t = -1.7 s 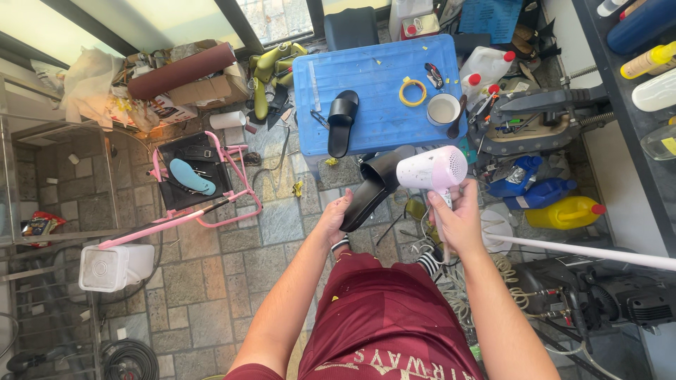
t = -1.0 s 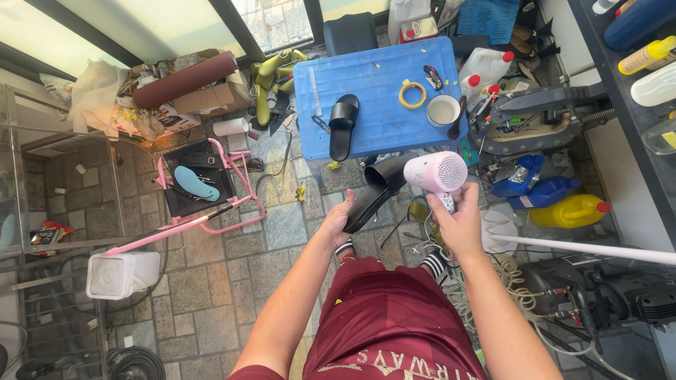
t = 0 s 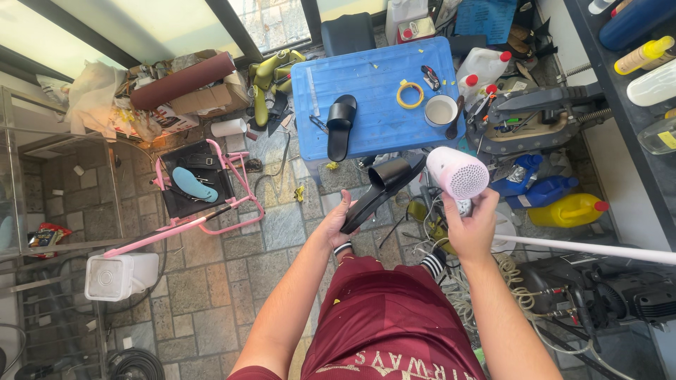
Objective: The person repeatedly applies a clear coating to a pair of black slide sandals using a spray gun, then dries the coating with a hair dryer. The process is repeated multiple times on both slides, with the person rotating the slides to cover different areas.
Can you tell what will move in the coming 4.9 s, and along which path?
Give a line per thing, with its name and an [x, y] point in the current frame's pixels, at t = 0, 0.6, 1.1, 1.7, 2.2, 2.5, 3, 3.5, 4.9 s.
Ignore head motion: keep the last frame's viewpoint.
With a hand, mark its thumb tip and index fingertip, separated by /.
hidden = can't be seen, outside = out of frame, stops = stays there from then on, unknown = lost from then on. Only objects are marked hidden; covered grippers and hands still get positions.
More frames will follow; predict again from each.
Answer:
pink and white hair dryer: [458, 176] [451, 179] [438, 183] [422, 189] [440, 183] [436, 184] [439, 181] [443, 178] [419, 180]
left hand: [341, 190]/[370, 204] [337, 191]/[369, 206] [339, 194]/[367, 209] [341, 194]/[366, 210] [359, 208]/[362, 202] [362, 215]/[359, 199] [367, 218]/[355, 190] [371, 218]/[357, 186] [363, 206]/[366, 188]
right hand: [445, 198]/[468, 188] [439, 202]/[461, 190] [433, 207]/[450, 191] [423, 210]/[437, 195] [435, 205]/[452, 191] [434, 205]/[449, 192] [435, 205]/[449, 190] [435, 201]/[449, 186] [418, 201]/[435, 186]

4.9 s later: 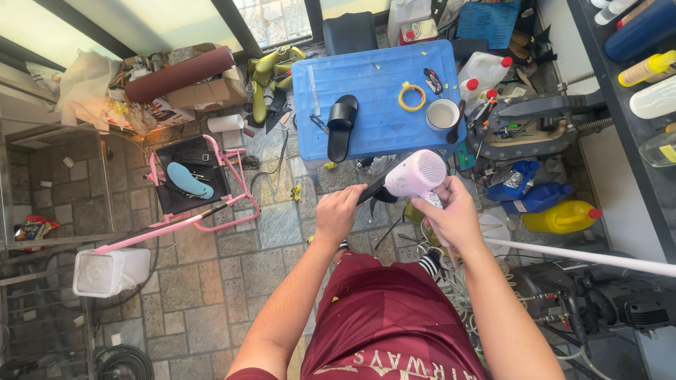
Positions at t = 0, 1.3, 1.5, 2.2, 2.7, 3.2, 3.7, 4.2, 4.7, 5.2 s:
pink and white hair dryer: [417, 177] [442, 171] [438, 172] [435, 173] [416, 185] [434, 174] [427, 178] [419, 184] [442, 175] [432, 179]
left hand: [361, 204]/[364, 186] [358, 199]/[359, 188] [355, 196]/[360, 190] [353, 192]/[364, 203] [351, 191]/[363, 201] [350, 192]/[362, 201] [354, 196]/[364, 196] [355, 197]/[364, 195] [359, 201]/[359, 190] [360, 203]/[356, 188]
right hand: [416, 199]/[433, 184] [438, 199]/[454, 177] [437, 199]/[454, 177] [428, 200]/[447, 179] [413, 212]/[428, 190] [427, 200]/[446, 181] [419, 203]/[438, 184] [419, 208]/[430, 189] [434, 198]/[453, 185] [427, 201]/[443, 187]

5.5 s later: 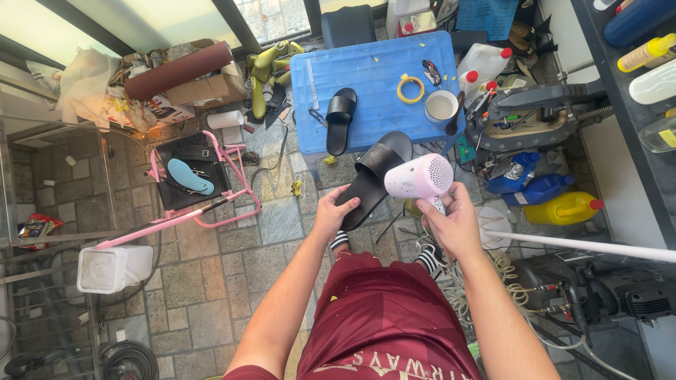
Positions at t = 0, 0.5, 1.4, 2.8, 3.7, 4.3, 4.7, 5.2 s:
black slide sandal: [374, 179] [375, 181] [376, 180] [382, 182] [356, 178] [361, 162] [380, 170] [407, 173]
pink and white hair dryer: [421, 179] [428, 176] [435, 172] [429, 172] [499, 185] [499, 177] [493, 193] [474, 208]
left hand: [359, 200]/[354, 186] [360, 203]/[354, 186] [362, 205]/[353, 184] [366, 206]/[358, 185] [319, 192]/[335, 176] [328, 182]/[342, 166] [367, 204]/[366, 180] [405, 217]/[395, 188]
right hand: [421, 201]/[434, 188] [428, 197]/[440, 186] [429, 194]/[447, 183] [424, 193]/[444, 181] [496, 211]/[499, 200] [488, 212]/[496, 197] [464, 210]/[472, 207] [420, 215]/[434, 191]

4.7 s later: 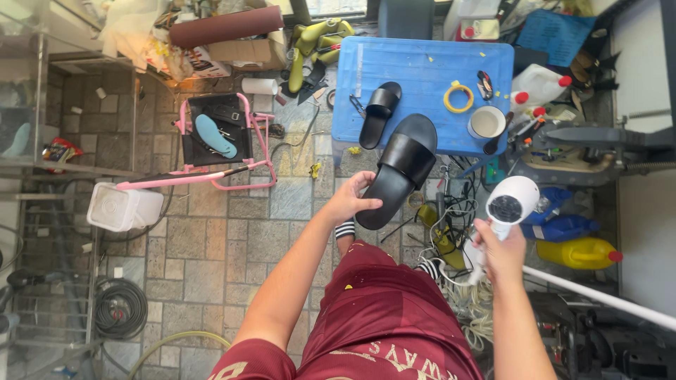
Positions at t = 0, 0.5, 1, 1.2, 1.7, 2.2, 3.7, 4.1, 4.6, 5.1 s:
black slide sandal: [397, 171] [426, 177] [430, 178] [431, 179] [430, 183] [434, 185] [449, 215] [442, 210] [441, 208] [439, 193]
pink and white hair dryer: [510, 206] [526, 220] [549, 227] [551, 230] [556, 230] [568, 215] outside outside stops
left hand: [380, 204]/[381, 180] [419, 221]/[411, 191] [425, 215]/[421, 173] [430, 209]/[426, 168] [422, 201]/[422, 168] [423, 217]/[416, 182] [419, 233]/[433, 223] [420, 234]/[428, 215] [428, 256]/[414, 216] [429, 225]/[418, 195]
right hand: [477, 220]/[485, 218] [434, 221]/[451, 198] [439, 219]/[456, 199] [438, 220]/[455, 200] [441, 222]/[457, 203] [451, 221]/[470, 213] outside [587, 214]/[604, 206] [444, 246]/[447, 227] [456, 252]/[457, 234]

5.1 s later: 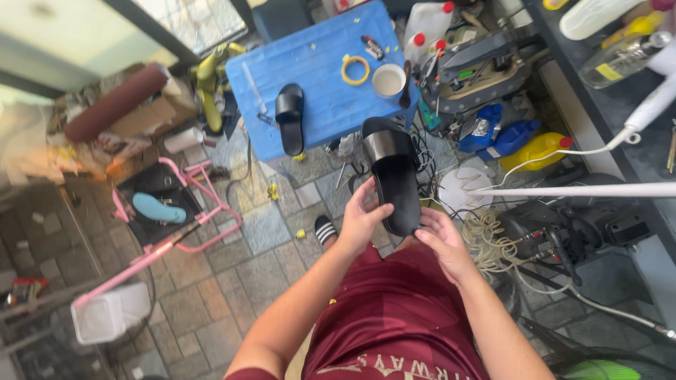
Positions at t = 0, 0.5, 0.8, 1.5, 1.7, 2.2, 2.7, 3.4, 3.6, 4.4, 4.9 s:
black slide sandal: [393, 175] [394, 42] [403, 10] outside [402, 69] stops
black slide sandal: [290, 118] [290, 118] [290, 118] [290, 118] [290, 118] [352, 103] [457, 126] [415, 149] [411, 143] [365, 155] [314, 153]
metal spray gun: hidden hidden hidden hidden hidden hidden hidden outside outside [649, 234] [550, 255]
left hand: [389, 209]/[376, 179] [375, 107]/[353, 80] [378, 80]/[360, 54] [378, 54]/[364, 36] [368, 95]/[345, 88] [368, 126]/[339, 118] [445, 173]/[423, 130] [411, 162]/[414, 158] [406, 159]/[408, 159] [356, 182]/[346, 171] [293, 182]/[287, 163]
right hand: [421, 235]/[422, 213] [430, 235]/[444, 226] [434, 225]/[448, 222] [422, 212]/[432, 210] [421, 213]/[432, 211] [423, 221]/[429, 216] [446, 160]/[454, 144] [665, 150]/outside outside outside [499, 258]/[499, 255]

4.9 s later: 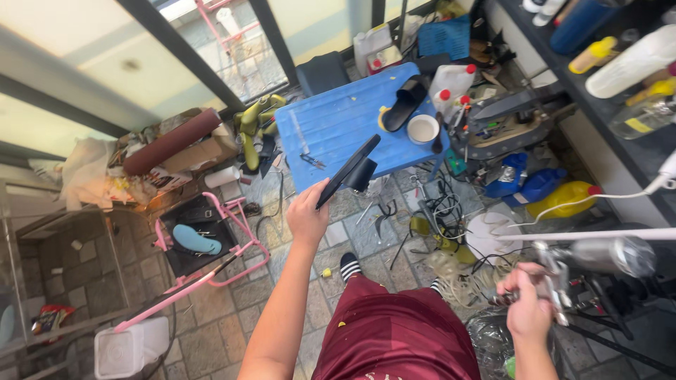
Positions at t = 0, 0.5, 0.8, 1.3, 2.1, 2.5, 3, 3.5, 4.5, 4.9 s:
black slide sandal: [351, 172] [208, 200] [216, 215] [238, 225] [246, 232] [254, 232] [262, 233] [267, 233] [282, 231] [287, 223]
metal spray gun: [570, 269] [431, 196] [404, 185] [393, 193] [405, 189] [397, 192] [393, 193] [401, 190] [414, 191] [392, 205]
left hand: [329, 197]/[326, 179] [311, 190]/[316, 169] stops
right hand: [522, 274]/[522, 271] [406, 213]/[409, 217] [383, 200]/[392, 209] [377, 211]/[383, 219] [385, 204]/[390, 219] [384, 209]/[392, 218] [381, 211]/[388, 226] [386, 207]/[392, 216] [394, 208]/[397, 218] [381, 222]/[387, 227]

